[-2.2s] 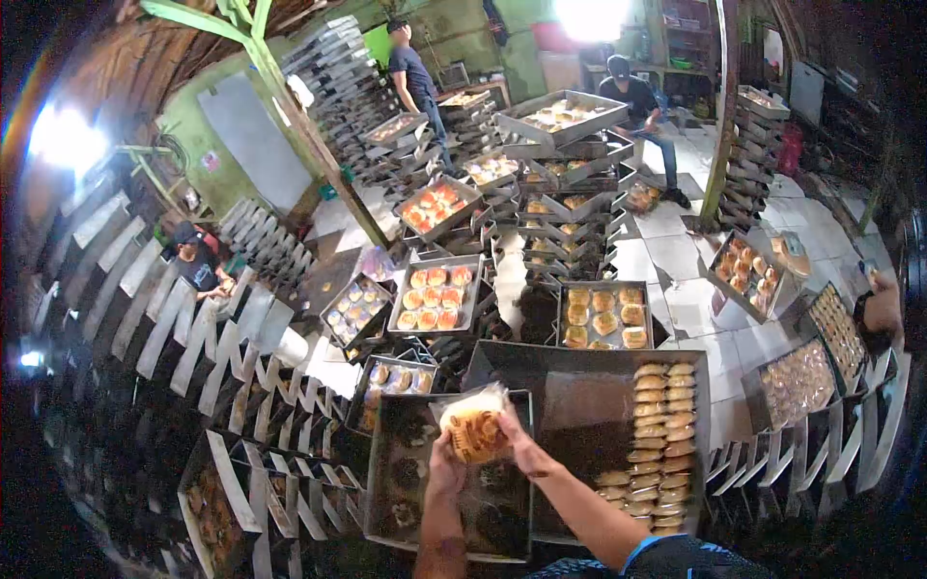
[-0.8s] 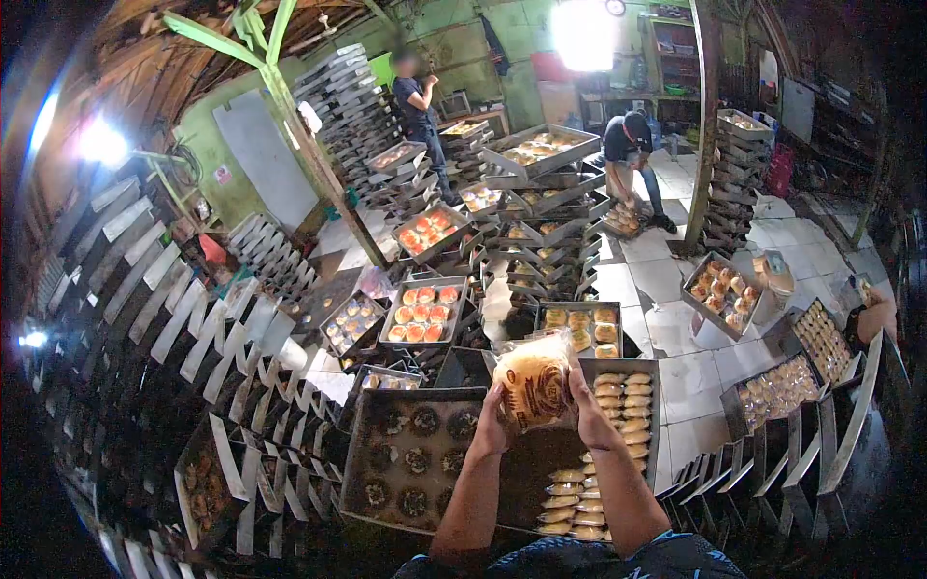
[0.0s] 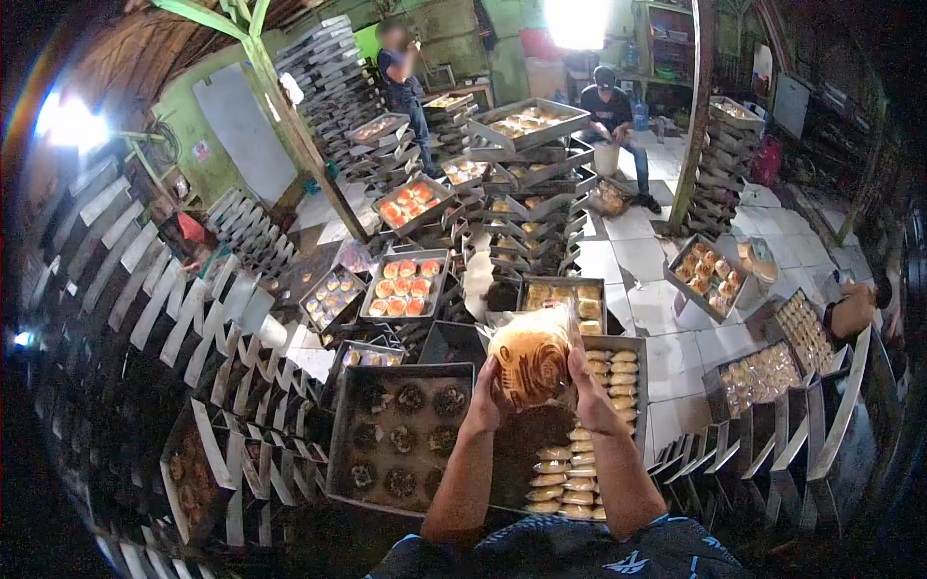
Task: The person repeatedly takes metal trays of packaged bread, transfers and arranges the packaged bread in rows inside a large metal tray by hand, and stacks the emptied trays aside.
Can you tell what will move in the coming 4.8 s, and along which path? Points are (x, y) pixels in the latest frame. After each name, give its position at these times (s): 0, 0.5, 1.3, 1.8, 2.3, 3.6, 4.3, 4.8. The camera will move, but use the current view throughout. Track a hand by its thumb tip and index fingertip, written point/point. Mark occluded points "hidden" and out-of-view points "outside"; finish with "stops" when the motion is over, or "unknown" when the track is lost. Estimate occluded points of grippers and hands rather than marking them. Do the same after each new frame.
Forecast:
square metal baking tray: (401, 439) (401, 439) (401, 439) (401, 439) (401, 439) (690, 403) hidden hidden
stack of wrapped buns: (530, 362) (536, 360) (535, 338) (539, 411) (559, 413) hidden hidden hidden
left hand: (489, 353)/(515, 336) (496, 350)/(520, 332) (497, 330)/(519, 313) (528, 389)/(541, 400) (552, 391)/(549, 404) (487, 469)/(505, 452) (532, 527)/(527, 494) (268, 541)/(261, 539)

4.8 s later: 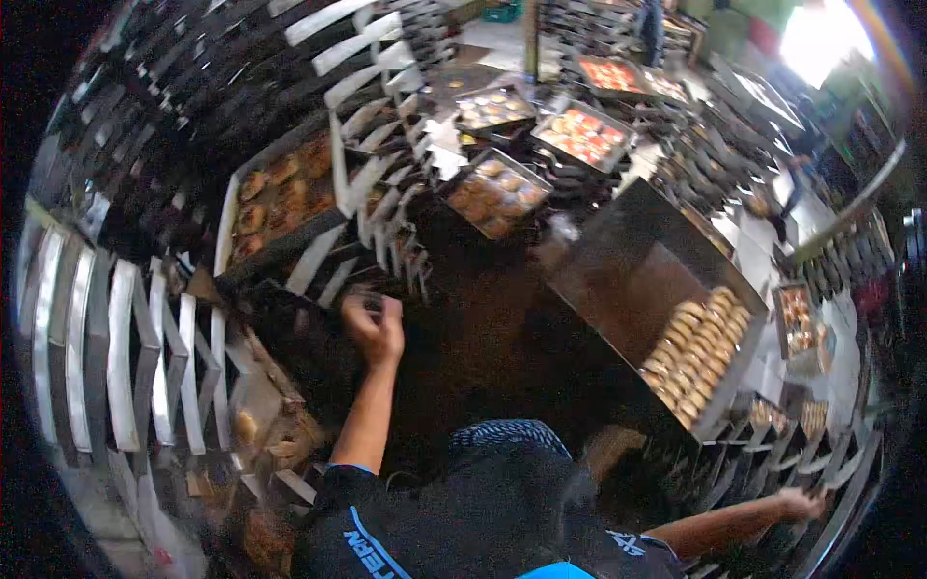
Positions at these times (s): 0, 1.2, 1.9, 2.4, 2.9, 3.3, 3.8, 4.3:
square metal baking tray: (282, 195) (389, 235) (585, 260) stops
stack of wrapped buns: hidden (379, 247) (379, 247) (575, 254) (581, 209) (590, 186) (630, 208) (739, 267)
left hand: (387, 294)/(371, 289) (348, 343)/(358, 333) (493, 259)/(499, 254) (556, 239)/(539, 207) (565, 207)/(569, 205) (581, 182)/(582, 176) (606, 197)/(611, 208) (718, 255)/(718, 263)
right hand: (817, 484)/(825, 487) (621, 237)/(603, 231) (651, 303)/(647, 303) (571, 259)/(588, 271) (606, 209)/(594, 212) (607, 202)/(595, 202) (649, 207)/(633, 205) (746, 273)/(731, 267)

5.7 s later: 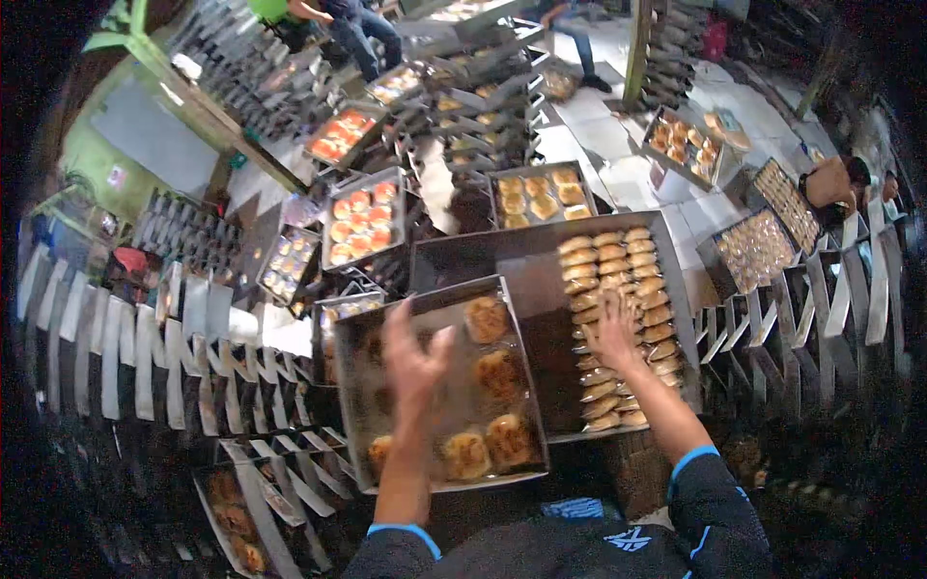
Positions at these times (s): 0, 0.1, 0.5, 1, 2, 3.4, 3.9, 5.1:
square metal baking tray: (442, 388) (439, 386) (494, 370) (661, 363) (677, 360) stops
stack of wrapped buns: (382, 455) (382, 455) (382, 455) (382, 455) (619, 416) (616, 408) (727, 365) (535, 343)
left hand: (447, 325)/(410, 295) (335, 382)/(306, 375) (395, 429)/(397, 429) (589, 406)/(590, 392) (644, 423)/(639, 406) (628, 418)/(616, 385) (717, 364)/(705, 348) (506, 341)/(532, 329)
right hand: (585, 325)/(598, 290) (578, 351)/(603, 319) (591, 434)/(587, 423) (737, 419)/(735, 406) (704, 425)/(742, 408) (648, 395)/(629, 389) (750, 351)/(741, 344) (563, 329)/(545, 317)

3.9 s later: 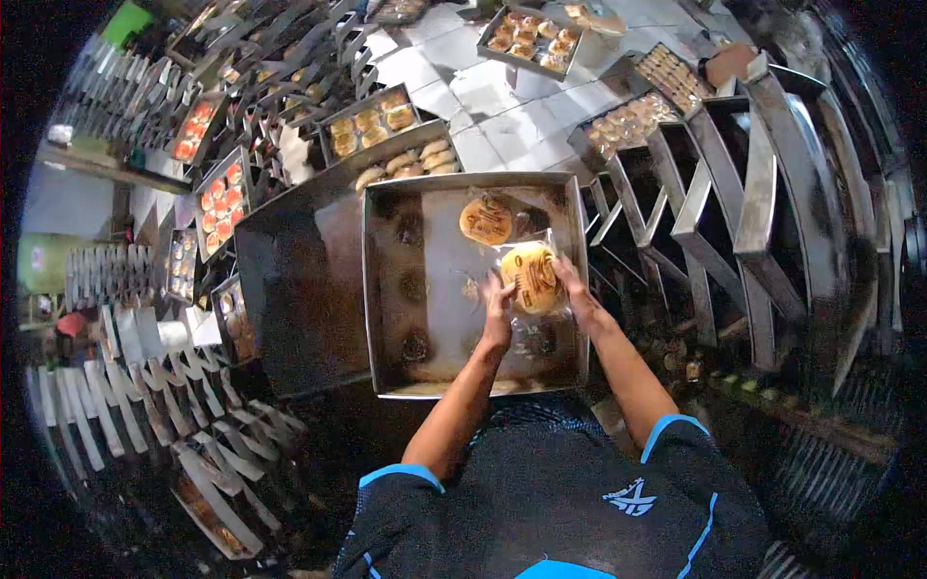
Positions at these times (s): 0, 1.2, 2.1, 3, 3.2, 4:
square metal baking tray: (475, 284) (475, 284) (475, 284) (475, 284) (484, 285) (874, 272)
stack of wrapped buns: (532, 276) (254, 304) (387, 316) (368, 327) hidden hidden
left hand: (508, 278)/(504, 259) (251, 305)/(281, 286) (371, 309)/(386, 310) (338, 328)/(332, 319) (397, 345)/(399, 338) (808, 208)/(805, 191)
right hand: (556, 258)/(559, 248) (277, 286)/(288, 273) (365, 286)/(375, 275) (352, 293)/(349, 260) (593, 326)/(601, 312) (872, 428)/(876, 402)

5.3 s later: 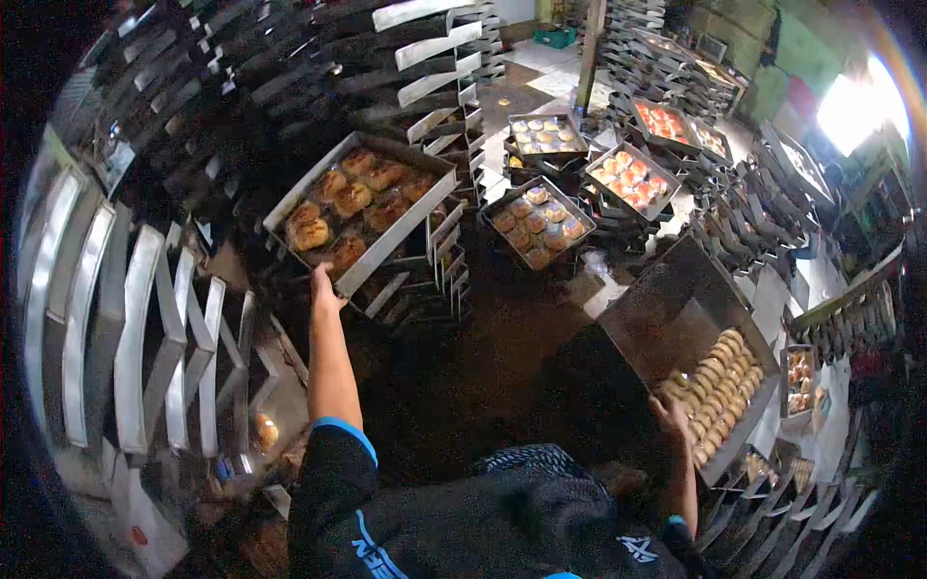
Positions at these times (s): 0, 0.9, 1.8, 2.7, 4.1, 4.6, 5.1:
square metal baking tray: (359, 207) (710, 434) (729, 443) stops
stack of wrapped buns: hidden (676, 478) (689, 468) (741, 450) (712, 319) (697, 353) (689, 356)
left hand: (326, 256)/(323, 267) (677, 414)/(673, 413) (717, 472)/(706, 458) (755, 441)/(755, 427) (721, 299)/(723, 313) (700, 331)/(698, 340) (707, 335)/(703, 335)
right hand: (651, 395)/(655, 389) (694, 517)/(687, 513) (707, 476)/(694, 477) (759, 456)/(754, 449) (741, 307)/(719, 316) (699, 344)/(716, 326) (756, 383)/(771, 377)

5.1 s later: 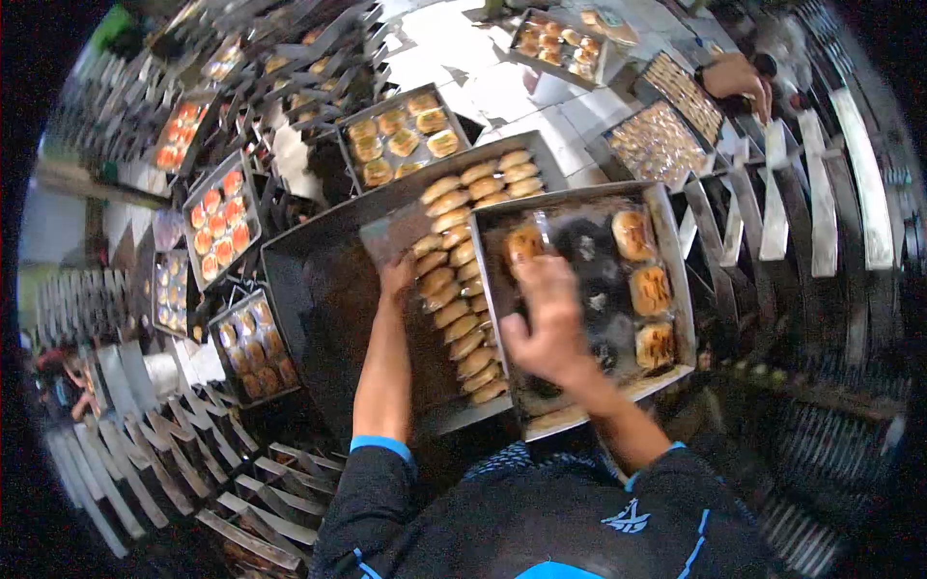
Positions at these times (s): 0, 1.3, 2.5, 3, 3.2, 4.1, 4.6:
stack of wrapped buns: (527, 246) (527, 246) (588, 279) (633, 226) (457, 214) (406, 216) (410, 219)
left hand: (415, 249)/(414, 246) (430, 228)/(433, 223) (600, 275)/(577, 250) (629, 232)/(601, 201) (433, 234)/(397, 201) (367, 223)/(382, 215) (383, 239)/(406, 230)
right hand: (517, 312)/(528, 263) (653, 330)/(669, 298) (685, 256)/(666, 244) (662, 223)/(647, 211) (500, 227)/(502, 187) (395, 231)/(386, 196) (541, 376)/(543, 348)

